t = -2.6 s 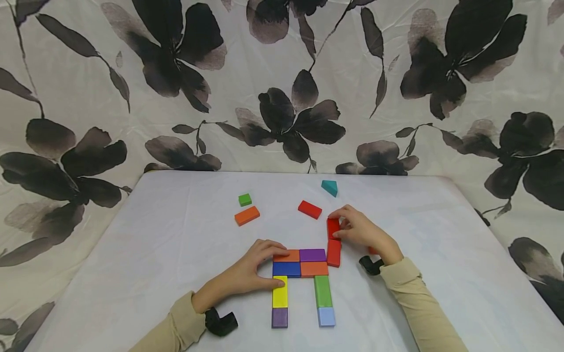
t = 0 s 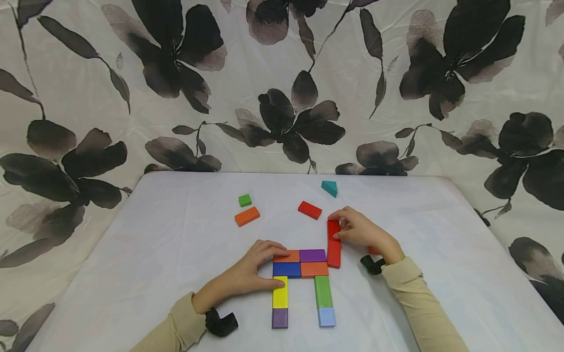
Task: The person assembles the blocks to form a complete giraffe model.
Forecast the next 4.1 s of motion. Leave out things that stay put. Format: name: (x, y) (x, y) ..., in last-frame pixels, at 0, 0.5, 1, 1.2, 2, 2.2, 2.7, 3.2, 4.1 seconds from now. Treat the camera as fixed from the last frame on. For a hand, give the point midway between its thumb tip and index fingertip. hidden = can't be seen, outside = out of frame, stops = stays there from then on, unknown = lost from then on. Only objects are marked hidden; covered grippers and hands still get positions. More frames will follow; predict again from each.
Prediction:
red rectangular block: (309, 209) (309, 209) (309, 211) (317, 209) (330, 210) stops
left hand: (280, 267) (280, 267) (280, 268) (280, 267) (298, 260) stops
right hand: (323, 226) (305, 208) (300, 207) (308, 206) (321, 208) stops

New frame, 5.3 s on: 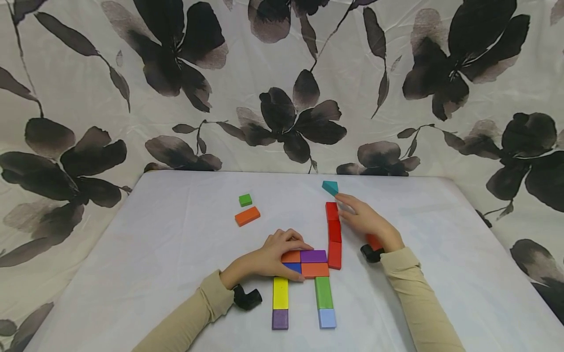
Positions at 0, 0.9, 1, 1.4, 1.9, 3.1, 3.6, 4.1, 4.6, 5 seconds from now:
orange rectangular block: (374, 242) (374, 242) (374, 242) (375, 242) (370, 233) (314, 191) (328, 190) (328, 191) stops
right hand: (329, 204) (344, 196) (346, 198) (359, 234) (357, 235) (305, 191) (316, 190) stops

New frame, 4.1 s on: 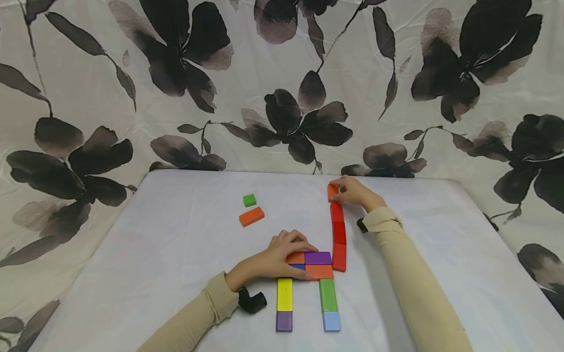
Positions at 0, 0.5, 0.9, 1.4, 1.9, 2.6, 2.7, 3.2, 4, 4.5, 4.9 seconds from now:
left hand: (306, 263) (306, 263) (306, 263) (306, 263) (307, 263) (303, 255) (303, 254) (301, 265) (300, 264) (264, 207) (247, 197)
right hand: (321, 191) (324, 192) (325, 192) (325, 192) (324, 195) (321, 245) (320, 258) (321, 276) stops

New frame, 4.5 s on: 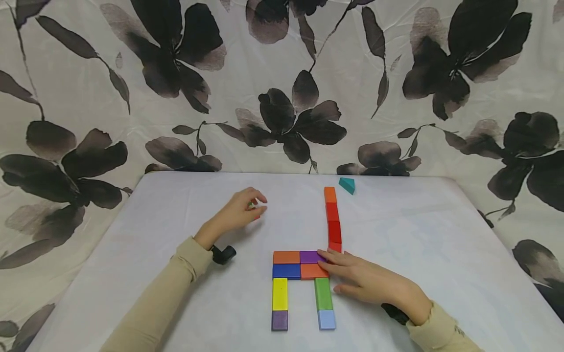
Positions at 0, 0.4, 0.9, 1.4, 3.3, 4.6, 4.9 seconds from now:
small green cube: (246, 199) (246, 198) (274, 181) (310, 176) (329, 182) hidden hidden
left hand: (259, 207) (242, 197) (268, 184) (303, 176) (315, 182) (338, 186) (336, 187)

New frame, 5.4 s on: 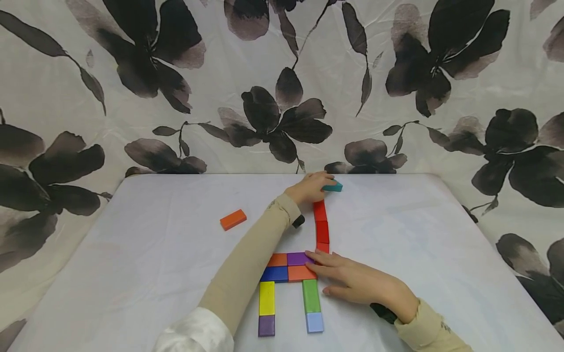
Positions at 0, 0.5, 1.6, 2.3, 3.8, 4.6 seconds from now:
orange rectangular block: (234, 219) (234, 219) hidden (233, 220) (243, 267) (242, 268)
left hand: (322, 187) (320, 188) (282, 193) (229, 223) (239, 270) (239, 269)

